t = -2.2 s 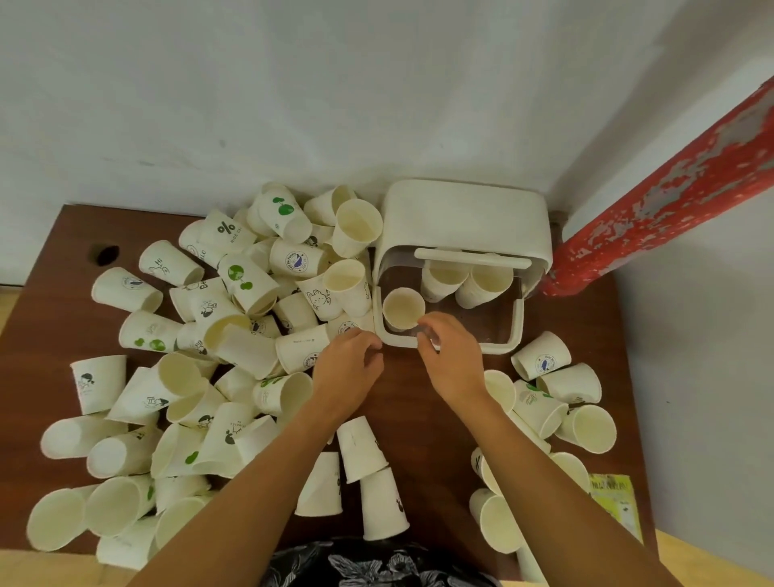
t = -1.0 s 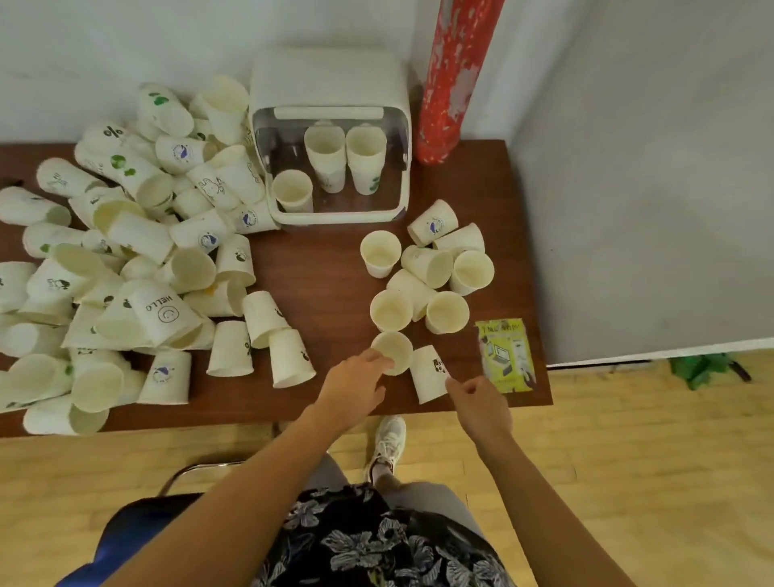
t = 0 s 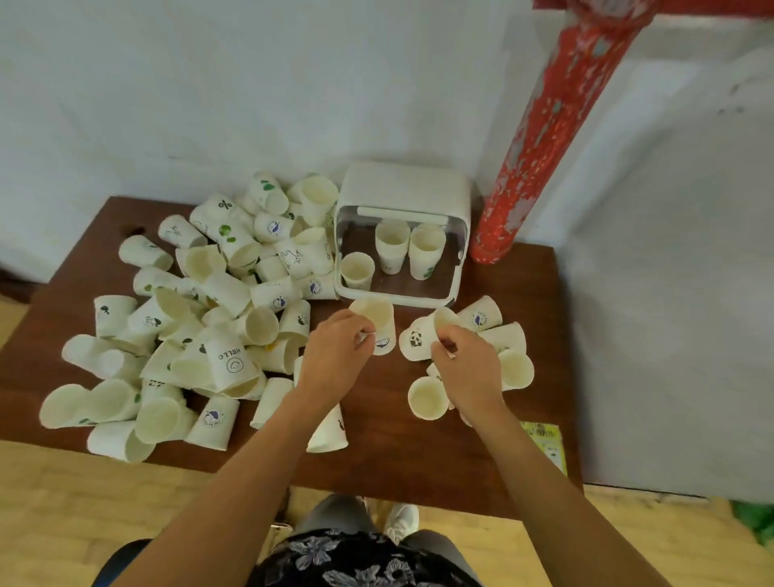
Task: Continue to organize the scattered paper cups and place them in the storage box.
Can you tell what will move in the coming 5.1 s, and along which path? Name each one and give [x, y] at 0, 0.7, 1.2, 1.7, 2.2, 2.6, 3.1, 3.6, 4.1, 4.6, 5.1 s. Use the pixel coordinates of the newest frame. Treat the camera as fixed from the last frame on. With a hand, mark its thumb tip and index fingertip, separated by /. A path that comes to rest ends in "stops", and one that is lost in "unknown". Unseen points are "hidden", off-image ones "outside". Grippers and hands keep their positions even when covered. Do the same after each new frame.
paper cup with blue logo: [376, 324] [343, 249] [352, 260] hidden hidden hidden hidden hidden hidden hidden hidden
paper cup with panda print: [426, 335] [382, 244] [374, 241] [358, 262] [358, 262] [358, 262] [358, 262] hidden hidden hidden hidden
white paper cup: [428, 397] [428, 397] [428, 397] [428, 397] [428, 397] [426, 398] [419, 380] [353, 261] [353, 254] hidden hidden
white paper cup: [486, 402] [486, 402] [486, 402] [486, 402] [485, 404] [484, 405] [472, 390] [417, 294] [396, 254] [356, 258] [358, 261]
left hand: [369, 337]/[371, 333] [340, 263]/[340, 262] [340, 271]/[343, 261] [339, 279]/[344, 275] [412, 355]/[415, 350] [421, 421]/[426, 407] [418, 385]/[419, 378] [350, 271]/[352, 265] [346, 267]/[349, 260] [329, 277]/[334, 272] [376, 330]/[378, 326]
right hand: [437, 340]/[433, 342] [383, 251]/[386, 242] [366, 246]/[367, 243] [365, 279]/[365, 280] [460, 368]/[457, 365] [473, 420]/[472, 412] [474, 393]/[472, 391] [419, 300]/[418, 290] [389, 264]/[389, 255] [362, 267]/[361, 258] [427, 341]/[423, 342]

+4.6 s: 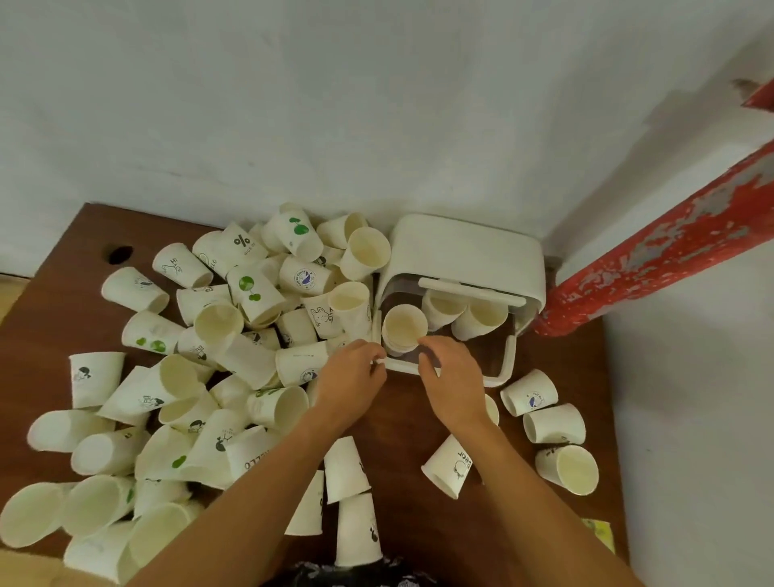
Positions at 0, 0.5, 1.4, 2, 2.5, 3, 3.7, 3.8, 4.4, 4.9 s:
paper cup with line drawing: [449, 466] [449, 466] [427, 443] [397, 318] [403, 320] hidden hidden hidden hidden hidden
paper cup with green leaf print: [524, 448] [524, 448] [508, 461] [494, 383] [461, 342] [411, 325] [404, 330] [404, 330] [404, 330] hidden
white paper cup: [490, 410] [490, 410] [490, 410] [490, 410] [490, 410] [490, 410] [480, 413] [476, 412] [489, 405] [418, 324]
white paper cup: [568, 468] [568, 468] [568, 468] [568, 468] [568, 468] [568, 468] [570, 465] [567, 465] [555, 456] [484, 372]
left hand: [381, 362]/[385, 352] [434, 431]/[434, 422] [435, 456]/[433, 450] [414, 354]/[416, 338] [404, 341]/[408, 330] [374, 361]/[377, 352] [492, 446]/[500, 420] [494, 444]/[501, 419] [506, 422]/[507, 409] [428, 355]/[432, 344]
right hand: [423, 355]/[418, 339] [493, 449]/[486, 445] [525, 480]/[520, 479] [506, 406]/[503, 394] [465, 367]/[465, 351] [422, 354]/[417, 336] [563, 487]/[560, 469] [576, 494]/[575, 470] [573, 467]/[565, 455] [502, 393]/[498, 376]

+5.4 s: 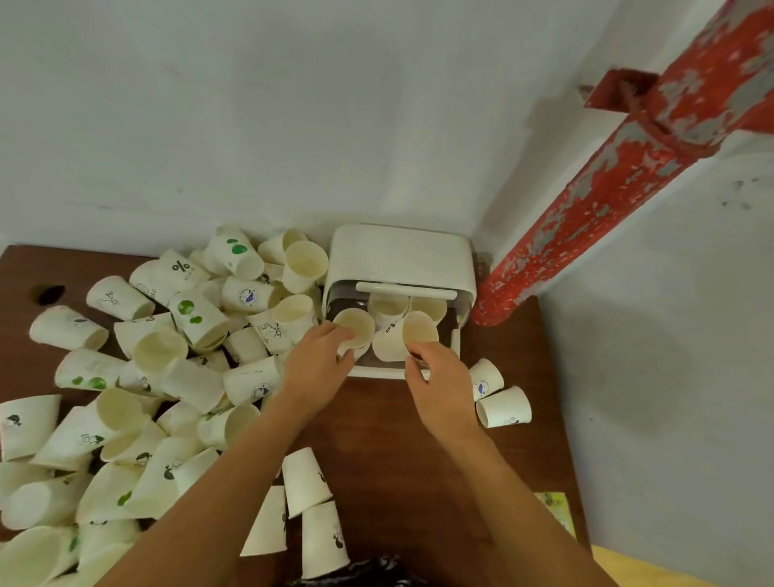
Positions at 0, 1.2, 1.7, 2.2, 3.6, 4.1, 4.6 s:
white paper cup: [405, 336] [354, 330] [354, 330] [354, 330] hidden hidden hidden
paper cup with blue logo: [485, 379] [483, 379] [480, 397] [451, 385] hidden hidden hidden
white paper cup with small dark print: [503, 408] [502, 406] [490, 423] [497, 403] [352, 324] hidden hidden
stack of paper cups: [350, 339] [350, 339] [350, 339] [350, 339] [351, 332] [354, 332] [355, 318]
left hand: [350, 348]/[352, 329] [478, 386]/[481, 367] [485, 393]/[497, 367] [463, 388]/[462, 379] [331, 348]/[318, 315] [345, 333]/[337, 308] [349, 322]/[336, 316]
right hand: [410, 358]/[406, 341] [521, 402]/[531, 395] [515, 412]/[511, 409] [521, 405]/[515, 391] [357, 343]/[358, 321] [351, 339]/[363, 315] [380, 337]/[397, 323]

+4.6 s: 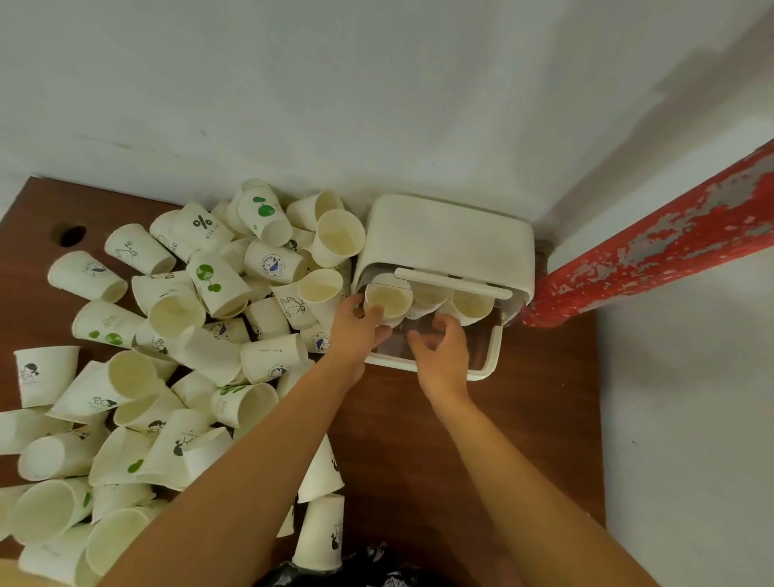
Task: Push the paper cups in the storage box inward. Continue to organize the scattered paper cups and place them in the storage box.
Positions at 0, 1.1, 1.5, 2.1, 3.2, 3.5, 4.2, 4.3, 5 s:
stack of paper cups: [387, 300] [395, 286] stops
paper cup with HELLO smiley: [208, 451] [208, 451] [208, 451] [243, 420] [359, 461] [362, 463] [380, 435] [387, 410] [469, 340]
paper cup with cartoon figure: [321, 533] [321, 533] [321, 533] [322, 523] [432, 456] [426, 451] [434, 452] [435, 441] [517, 350]
left hand: [382, 309]/[367, 298] [394, 279]/[385, 265] [402, 328]/[400, 319] [267, 453]/[266, 427] [331, 460]/[342, 454] [340, 465]/[346, 452] [372, 454]/[378, 447] [379, 431]/[385, 423] [458, 359]/[463, 352]
right hand: [414, 331]/[434, 315] [464, 298]/[486, 298] [440, 342]/[444, 338] [325, 535]/[318, 499] [443, 492]/[458, 463] [439, 508]/[432, 487] [444, 481]/[440, 472] [446, 471]/[443, 459] [527, 379]/[531, 363]

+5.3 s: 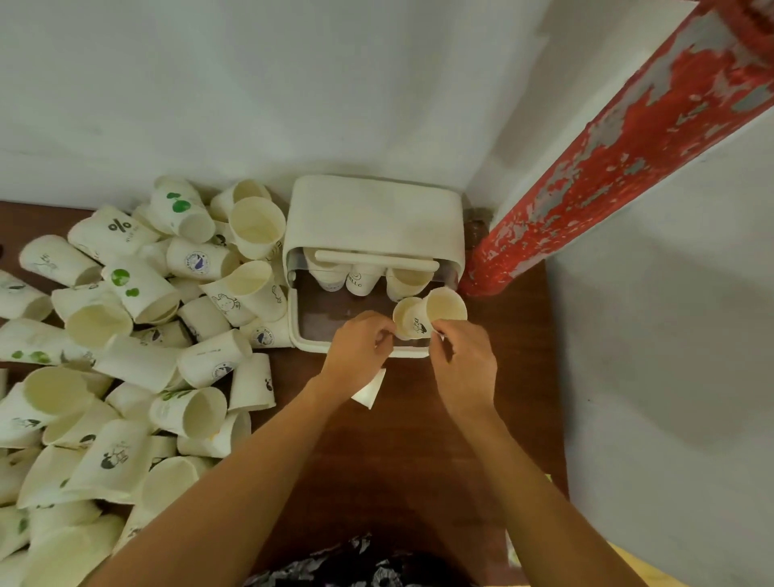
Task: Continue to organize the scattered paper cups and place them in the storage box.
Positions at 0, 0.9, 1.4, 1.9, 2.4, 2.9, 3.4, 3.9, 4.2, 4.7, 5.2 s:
paper cup with cartoon figure: [437, 311] [410, 320] [410, 320] [410, 320] [410, 320] hidden hidden hidden hidden hidden hidden
paper cup with cartoon figure: [369, 389] [344, 395] [341, 414] [341, 419] [360, 407] [448, 358] [463, 321] [469, 319] [461, 315] [444, 307] [420, 315]
white paper cup with green print: [189, 411] [189, 411] [207, 404] [231, 416] [298, 400] [398, 317] [417, 300] [417, 306] [413, 304] [415, 318] hidden
left hand: [387, 337]/[395, 333] [236, 409]/[239, 392] [192, 427]/[212, 399] [188, 427]/[208, 410] [269, 398]/[270, 391] [374, 322]/[371, 312] [395, 308]/[390, 299] [398, 314]/[394, 307] [388, 309]/[385, 305] [381, 321]/[380, 317] [309, 379]/[310, 371]
right hand: [434, 339]/[435, 325] [363, 390]/[374, 387] [358, 414]/[363, 406] [360, 422]/[365, 414] [379, 411]/[387, 400] [466, 373]/[468, 361] [470, 341]/[475, 325] [469, 340]/[475, 326] [458, 335]/[465, 323] [440, 333]/[441, 322] [429, 344]/[429, 322]

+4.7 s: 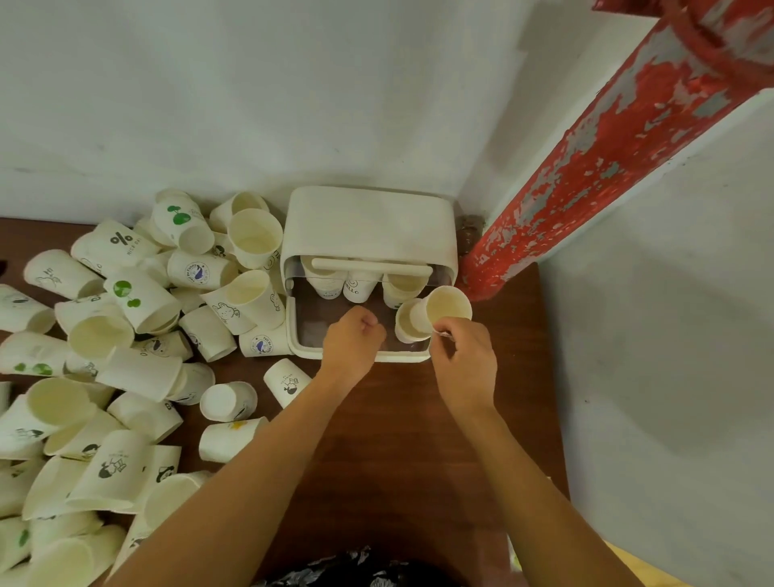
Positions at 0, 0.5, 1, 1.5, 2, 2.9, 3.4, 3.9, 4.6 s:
paper cup with cartoon figure: [439, 311] [416, 319] [412, 322] [412, 322] [412, 322] [412, 322] hidden hidden hidden
white paper cup: [173, 497] [173, 497] [169, 499] [164, 500] [168, 493] [303, 405] [399, 315] [420, 323] hidden
paper cup with black print: [235, 511] [235, 511] [235, 511] [232, 511] [252, 505] [386, 414] [453, 361] [463, 334] [418, 314]
left hand: [377, 326]/[376, 322] [308, 384]/[308, 376] [207, 503]/[205, 489] [182, 517]/[196, 497] [184, 507]/[193, 504] [312, 412]/[311, 411] [400, 341]/[401, 335] [405, 332]/[408, 328] [318, 375]/[325, 370]
right hand: [435, 336]/[435, 325] [424, 348]/[424, 326] [333, 466]/[324, 453] [220, 581]/[224, 507] [242, 535]/[249, 493] [403, 445]/[412, 408] [476, 378]/[486, 350] [488, 351]/[500, 327] [438, 330]/[449, 307]

